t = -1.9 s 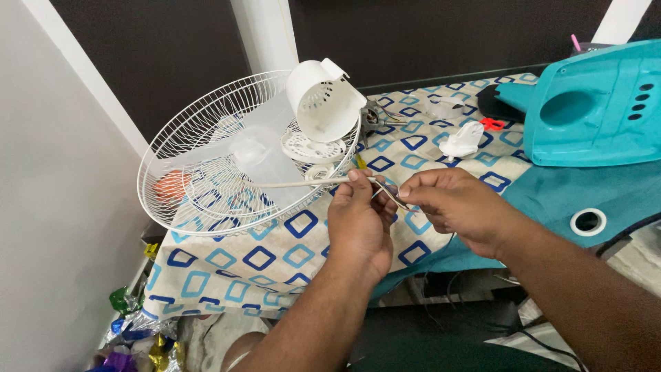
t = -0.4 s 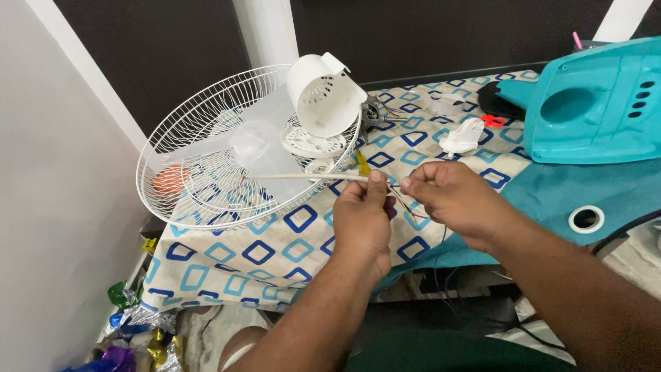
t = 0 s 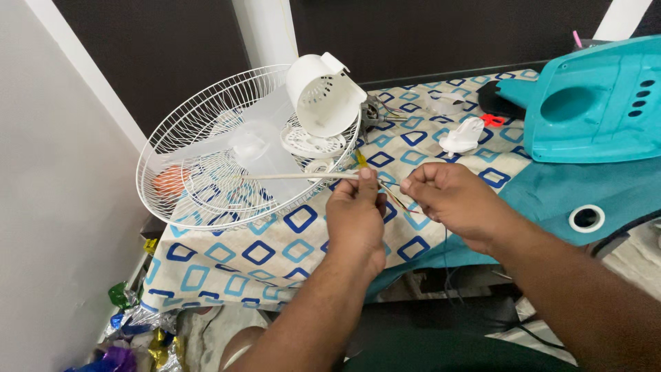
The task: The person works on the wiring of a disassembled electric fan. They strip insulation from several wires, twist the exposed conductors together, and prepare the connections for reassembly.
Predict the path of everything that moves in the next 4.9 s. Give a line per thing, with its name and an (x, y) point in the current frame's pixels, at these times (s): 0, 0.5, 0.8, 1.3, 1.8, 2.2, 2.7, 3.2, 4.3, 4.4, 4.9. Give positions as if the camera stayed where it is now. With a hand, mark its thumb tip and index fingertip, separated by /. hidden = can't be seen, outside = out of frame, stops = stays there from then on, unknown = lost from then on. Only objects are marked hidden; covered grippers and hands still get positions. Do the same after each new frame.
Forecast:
white-sleeved bundle of colored wires: (328, 176) (335, 179) (327, 175) (332, 174) (335, 179) (335, 185) (338, 185) (336, 184) (330, 171) stops
left hand: (369, 169)/(380, 181) (379, 173)/(389, 183) (368, 169)/(377, 181) (372, 168)/(382, 181) (377, 171)/(386, 180) (384, 178)/(391, 186) (383, 179)/(393, 182) (382, 181)/(386, 178) (394, 182)/(391, 181) (392, 177)/(386, 180) (389, 179)/(387, 182)

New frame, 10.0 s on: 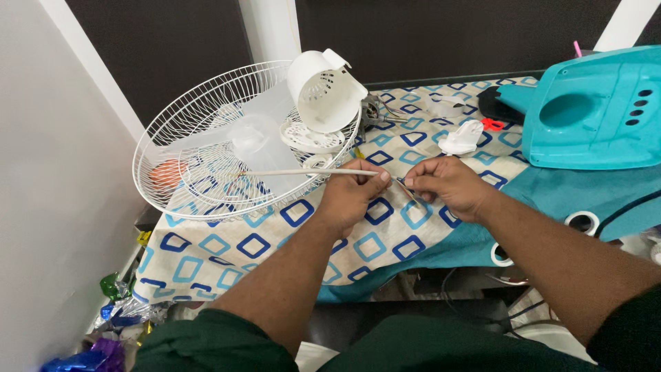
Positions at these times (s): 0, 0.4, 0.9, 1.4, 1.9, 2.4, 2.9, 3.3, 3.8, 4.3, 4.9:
white-sleeved bundle of colored wires: (328, 172) (329, 172) (331, 172) (331, 172) (329, 170) (328, 173) (328, 175) (328, 173) (329, 177) (329, 178) (335, 187)
left hand: (387, 175)/(384, 178) (387, 175)/(383, 176) (391, 181)/(386, 182) (391, 178)/(387, 181) (389, 175)/(385, 178) (389, 176)/(385, 180) (389, 176)/(385, 178) (388, 174)/(384, 176) (390, 178)/(386, 180) (391, 178)/(386, 179) (407, 194)/(398, 197)

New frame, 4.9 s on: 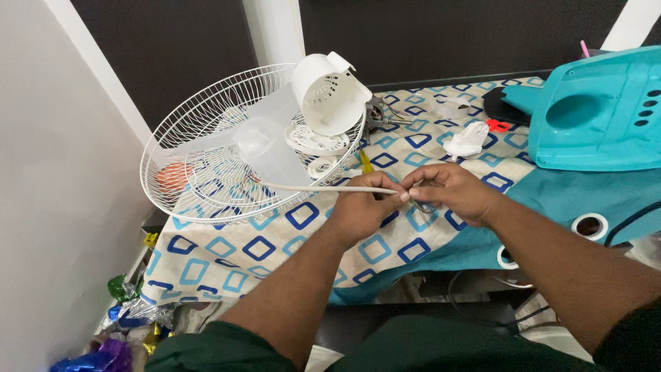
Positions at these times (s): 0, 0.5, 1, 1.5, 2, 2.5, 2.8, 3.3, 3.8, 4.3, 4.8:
white-sleeved bundle of colored wires: (337, 189) (337, 178) (354, 167) (358, 159) (363, 154) (356, 155) (367, 157) (384, 160) (390, 161) (381, 172) (374, 173)
left hand: (408, 196)/(400, 199) (397, 182)/(394, 177) (295, 169)/(324, 159) (289, 167)/(310, 156) (280, 165)/(288, 163) (264, 166)/(276, 177) (276, 164)/(286, 175) (270, 162)/(275, 172) (226, 157)/(240, 164) (283, 167)/(297, 161) (270, 167)/(284, 173)
right hand: (411, 194)/(402, 189) (414, 186)/(414, 199) (439, 162)/(439, 178) (460, 153)/(472, 174) (469, 145)/(473, 161) (466, 148)/(460, 144) (456, 146)/(442, 145) (488, 132)/(473, 140) (498, 140)/(484, 146) (487, 146)/(468, 153) (483, 146)/(478, 160)

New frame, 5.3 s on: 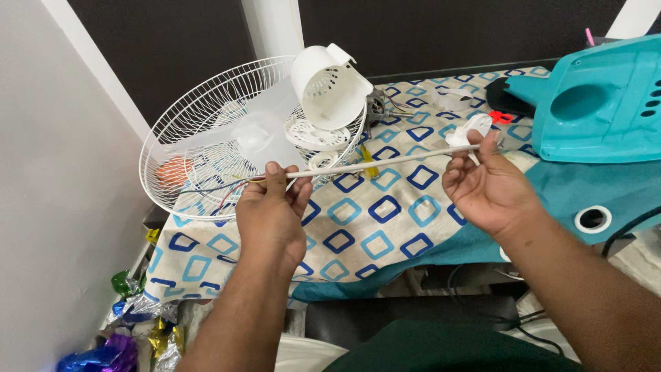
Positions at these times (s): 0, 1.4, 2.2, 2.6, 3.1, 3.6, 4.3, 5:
white-sleeved bundle of colored wires: (376, 163) (424, 162) (420, 163) (419, 165) (430, 160) (433, 164) (425, 164) (420, 171)
left hand: (272, 163)/(283, 173) (321, 157)/(332, 158) (329, 163)/(328, 160) (331, 170)/(324, 159) (334, 179)/(335, 172) (314, 164)/(298, 159) (342, 195)/(344, 199) (364, 202)/(372, 209)
right hand: (494, 133)/(471, 138) (448, 145)/(436, 145) (441, 149)/(435, 152) (436, 154)/(429, 150) (442, 152)/(434, 144) (447, 153)/(435, 151) (442, 151)/(433, 143) (398, 186)/(398, 177)

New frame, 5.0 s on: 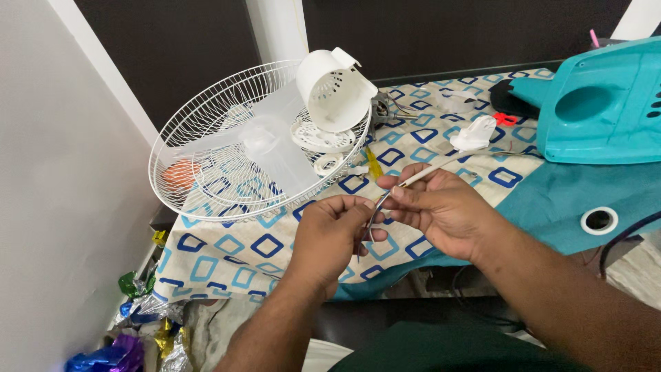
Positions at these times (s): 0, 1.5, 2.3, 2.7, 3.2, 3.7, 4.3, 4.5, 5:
white-sleeved bundle of colored wires: (423, 173) (434, 173) (435, 179) (431, 183) (429, 180) (442, 171) stops
left hand: (368, 204)/(375, 210) (344, 196)/(366, 215) (381, 209)/(385, 212) (392, 216)/(394, 208) (396, 206)/(394, 202) (387, 214)/(385, 207) (391, 218)/(385, 212) (391, 215)/(382, 207) (391, 218)/(386, 213)
right hand: (401, 188)/(401, 179) (413, 184)/(414, 174) (410, 186)/(407, 188) (413, 192)/(408, 186) (410, 185)/(410, 185) (421, 173)/(424, 173) stops

